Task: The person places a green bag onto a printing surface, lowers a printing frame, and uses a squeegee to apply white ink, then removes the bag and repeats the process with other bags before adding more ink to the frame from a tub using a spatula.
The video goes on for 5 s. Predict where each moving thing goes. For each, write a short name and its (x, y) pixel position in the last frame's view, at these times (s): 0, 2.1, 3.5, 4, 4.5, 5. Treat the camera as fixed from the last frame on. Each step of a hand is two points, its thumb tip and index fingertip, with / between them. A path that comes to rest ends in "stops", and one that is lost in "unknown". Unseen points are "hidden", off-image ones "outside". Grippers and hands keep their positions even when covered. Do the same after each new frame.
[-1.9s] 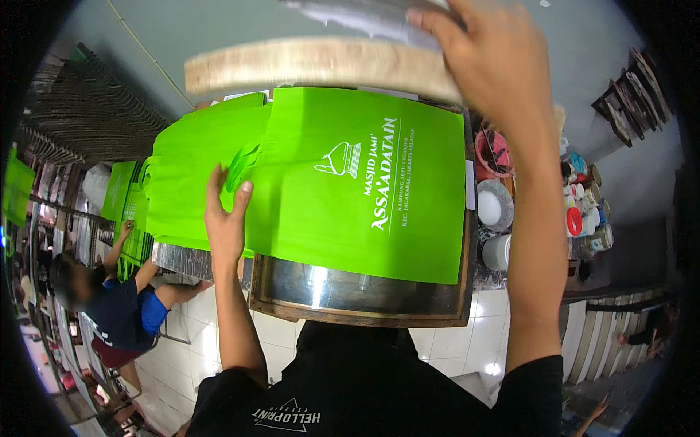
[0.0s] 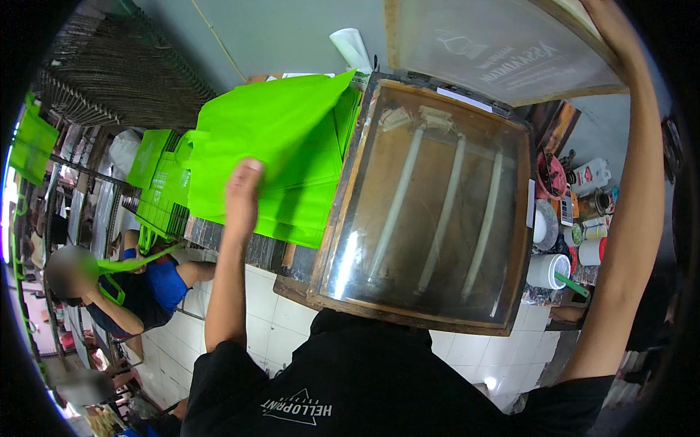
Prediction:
wooden screen printing frame: (498, 46) (499, 42) (444, 175) (441, 177) stops
squeegee: hidden hidden (431, 241) (447, 104) (446, 96) (442, 146)
green tote bag: (262, 147) (411, 190) (427, 180) stops
left hand: (257, 165)/(264, 169) (518, 165)/(495, 114) (418, 276)/(414, 287) (403, 275)/(414, 276) (435, 96)/(432, 75) (426, 143)/(418, 134)
right hand: outside outside (459, 259)/(462, 249) (464, 117)/(471, 112) (452, 113)/(472, 111) (452, 157)/(476, 159)

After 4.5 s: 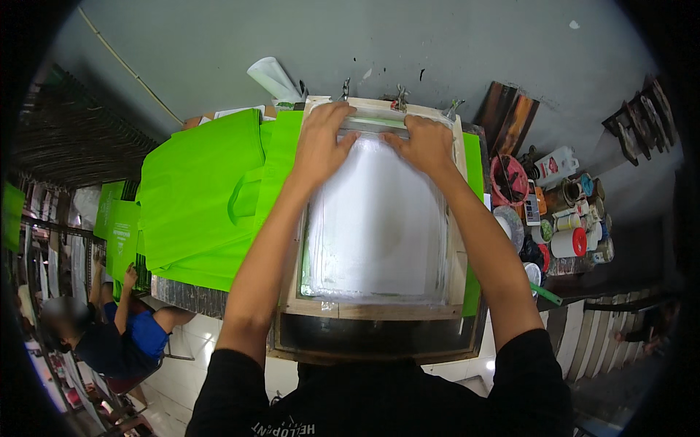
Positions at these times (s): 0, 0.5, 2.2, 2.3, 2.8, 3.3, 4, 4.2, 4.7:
wooden screen printing frame: (377, 210) (377, 210) (404, 72) (415, 63) (422, 56) (429, 53) (428, 55) (429, 62) (431, 77)
squeegee: (374, 122) (375, 181) hidden hidden hidden hidden hidden hidden hidden
green tote bag: (366, 210) (366, 210) (373, 234) (368, 240) (180, 251) (80, 333) stops
green tote bag: (202, 197) (202, 197) (202, 197) (202, 197) (202, 197) (202, 197) (203, 227) stops
left hand: (359, 129)/(352, 105) (355, 183)/(347, 172) (259, 230)/(260, 229) (247, 227)/(249, 222) (127, 214)/(115, 207) (270, 225)/(271, 203) (263, 293)/(262, 279) (247, 272)/(251, 266) (209, 256)/(219, 253)
right hand: (384, 138)/(410, 129) (388, 191)/(416, 186) outside outside outside outside outside unknown

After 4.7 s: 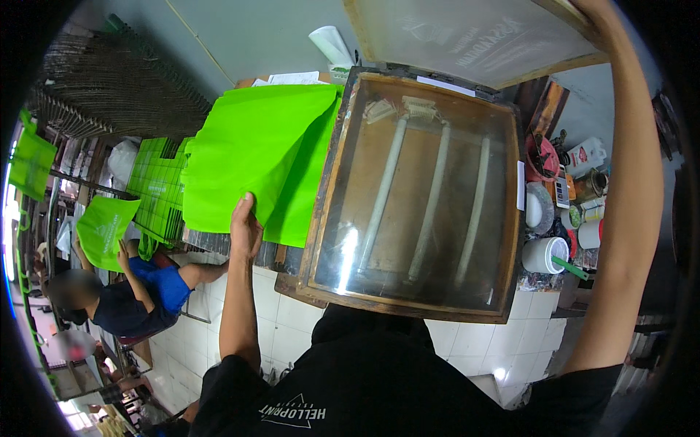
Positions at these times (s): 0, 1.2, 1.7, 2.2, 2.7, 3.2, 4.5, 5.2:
wooden screen printing frame: (465, 38) hidden hidden hidden (437, 127) (418, 161) stops
squeegee: hidden hidden hidden hidden (439, 108) (407, 213) (417, 90) (408, 194)
green tote bag: (252, 158) (408, 180) (404, 178) (399, 177) (408, 177) stops
left hand: (250, 194)/(261, 192) (501, 162)/(478, 109) unknown

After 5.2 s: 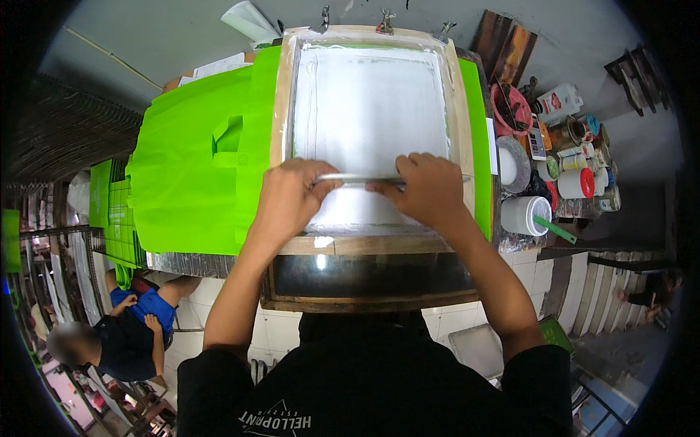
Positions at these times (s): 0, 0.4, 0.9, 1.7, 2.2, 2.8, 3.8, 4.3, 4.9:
wooden screen printing frame: (370, 140) (372, 134) (381, 106) outside outside outside outside outside outside
squeegee: (361, 180) (369, 222) (371, 143) hidden hidden hidden hidden hidden hidden
green tote bag: (363, 158) (363, 158) (363, 158) (253, 160) (119, 205) stops
green tote bag: (188, 166) (188, 166) (188, 166) (188, 166) (188, 166) (199, 159) (350, 153) (355, 151) (360, 147)
left hand: (334, 182)/(331, 173) (331, 252)/(319, 212) (293, 223)/(162, 168) (143, 189)/(139, 184) (260, 243)/(259, 210) (196, 222)/(205, 218) (463, 126)/(434, 69) (469, 118)/(434, 60) (486, 93)/(445, 47)
right hand: (374, 188)/(408, 177) (396, 237)/(404, 224) (460, 170)/(472, 158) unknown

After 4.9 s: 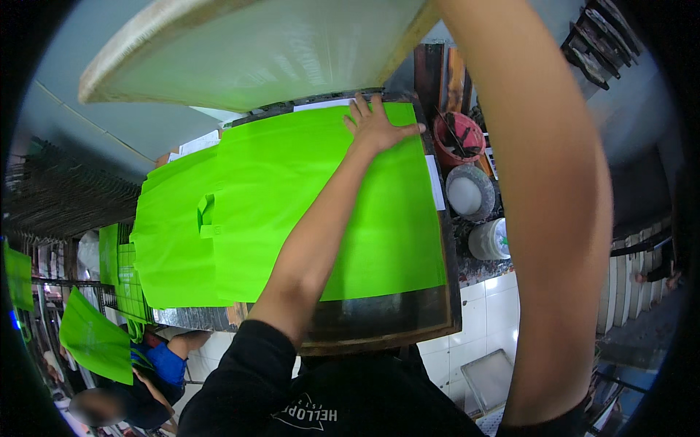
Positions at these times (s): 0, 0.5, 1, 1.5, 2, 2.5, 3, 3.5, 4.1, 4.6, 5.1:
wooden screen printing frame: (268, 55) (315, 200) (317, 201) (319, 200) (317, 201) (317, 201) (317, 201) (320, 201) (239, 123) (292, 49) (301, 45)
squeegee: hidden (307, 255) (313, 274) (300, 140) (297, 115) (303, 145) (310, 239) (319, 276) (222, 60) hidden hidden
green tote bag: (328, 205) (315, 211) (315, 211) (315, 211) (315, 211) (315, 211) (315, 211) (315, 211) (315, 211) (247, 228) (126, 279)
left hand: (421, 132)/(378, 97) (319, 301)/(326, 309) (328, 304)/(331, 309) (319, 308)/(330, 308) (274, 153)/(266, 135) (284, 151)/(278, 145) (287, 244)/(280, 236) (292, 307)/(252, 268) (201, 221)/(178, 216) (182, 238)/(183, 237) (243, 294)/(232, 267)
right hand: outside (336, 265)/(342, 255) (346, 288)/(344, 284) (317, 143)/(322, 130) (310, 120)/(334, 105) (313, 155)/(344, 138) (321, 246)/(354, 232) (350, 286)/(352, 274) (279, 39)/(328, 29) outside outside

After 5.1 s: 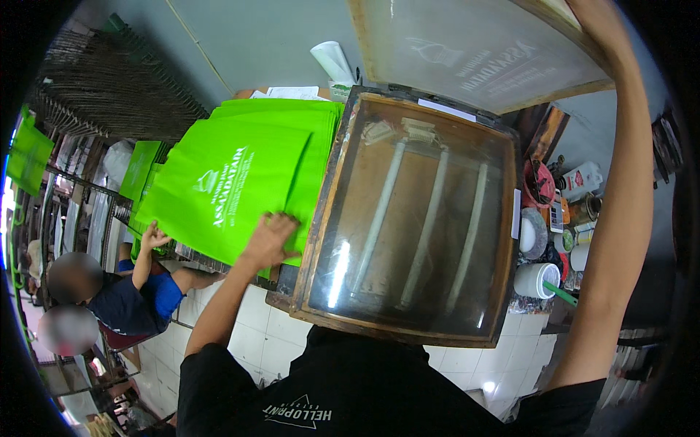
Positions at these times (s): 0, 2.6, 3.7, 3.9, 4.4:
wooden screen printing frame: (476, 55) (454, 47) (419, 189) stops
squeegee: hidden hidden (400, 256) (403, 212) (421, 102)
green tote bag: (287, 118) (401, 199) stops
left hand: (296, 253)/(296, 223) (515, 165)/(489, 125) (387, 286)/(382, 297) (384, 290)/(381, 300) (378, 289)/(390, 296)
right hand: outside outside/(548, 3) (417, 257)/(435, 252) (422, 214)/(439, 208) (434, 113)/(448, 101)

